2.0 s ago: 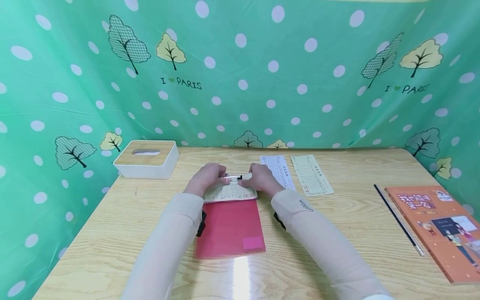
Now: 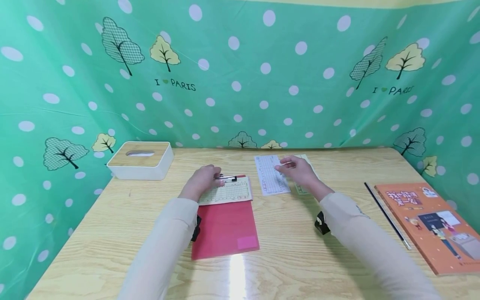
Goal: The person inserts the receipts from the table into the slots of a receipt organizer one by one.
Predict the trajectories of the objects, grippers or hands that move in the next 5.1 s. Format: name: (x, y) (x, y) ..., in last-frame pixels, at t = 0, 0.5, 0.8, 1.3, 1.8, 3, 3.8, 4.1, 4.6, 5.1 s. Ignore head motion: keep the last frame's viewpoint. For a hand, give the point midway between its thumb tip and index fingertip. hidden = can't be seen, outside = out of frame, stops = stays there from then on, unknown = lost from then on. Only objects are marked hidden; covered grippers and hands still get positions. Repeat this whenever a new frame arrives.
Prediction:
white paper receipt: (271, 174) (271, 174) (271, 174) (270, 174) (269, 174) (265, 175) (275, 167) (271, 168) (257, 192) (239, 201)
right hand: (276, 165) (278, 173) (277, 182) (276, 182) (277, 183) (281, 177) (287, 167) (286, 165) (271, 183) (253, 191)

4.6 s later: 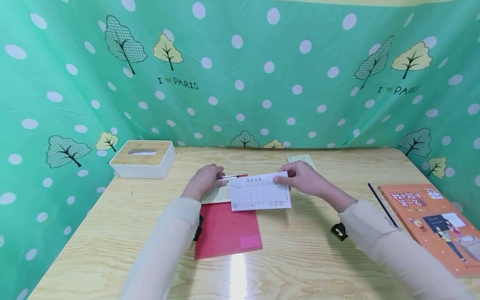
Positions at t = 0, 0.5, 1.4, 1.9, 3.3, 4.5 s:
white paper receipt: (260, 192) (243, 201) (228, 198) (228, 197) (226, 192) (228, 191)
right hand: (273, 183) (256, 190) (243, 190) (241, 192) (239, 188) (246, 189)

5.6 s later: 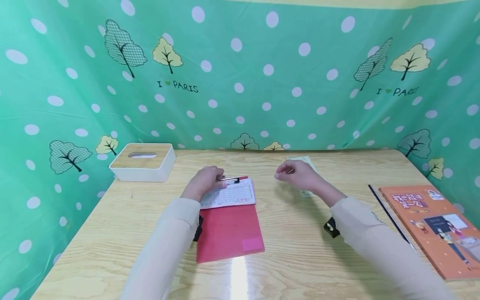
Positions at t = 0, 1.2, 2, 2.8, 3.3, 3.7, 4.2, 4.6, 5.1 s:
pale yellow paper receipt: (307, 168) (307, 168) (307, 176) (307, 177) (295, 172) (280, 178) (255, 194) (241, 200) (232, 199)
right hand: (274, 176) (322, 176) (318, 187) (321, 174) (320, 168) (303, 172) (265, 183) (249, 189) (242, 192)

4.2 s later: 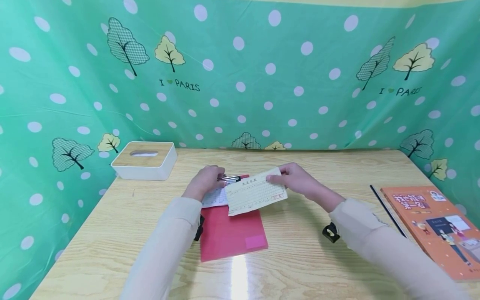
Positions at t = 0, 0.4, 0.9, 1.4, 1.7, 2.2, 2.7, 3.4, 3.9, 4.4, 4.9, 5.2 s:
pale yellow paper receipt: (256, 193) (242, 199) (233, 198) (229, 196) (228, 198) (228, 195) (229, 195) (229, 193) stops
right hand: (266, 182) (250, 188) (243, 191) (240, 191) (239, 192) (239, 191) (240, 191) (240, 190) (240, 189) (241, 190) (247, 190) (250, 189)

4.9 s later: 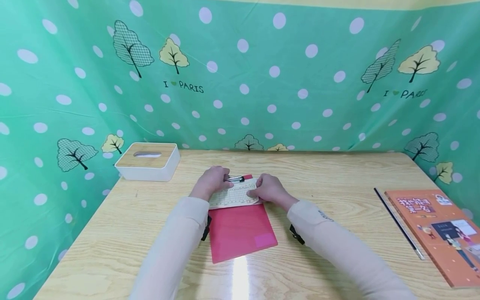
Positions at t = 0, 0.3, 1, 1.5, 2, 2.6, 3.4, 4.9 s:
pale yellow paper receipt: (235, 194) (235, 194) (235, 194) (234, 195) (235, 194) (234, 195) (249, 197) (251, 197)
red clipboard receipt organizer: (240, 218) (240, 218) (240, 219) (240, 219) (242, 218) (241, 218) (255, 222) (257, 222)
left hand: (226, 185) (226, 185) (225, 185) (226, 186) (226, 185) (226, 186) (243, 187) (246, 188)
right hand: (250, 192) (253, 190) (254, 191) (253, 194) (253, 194) (253, 194) (268, 190) (264, 191)

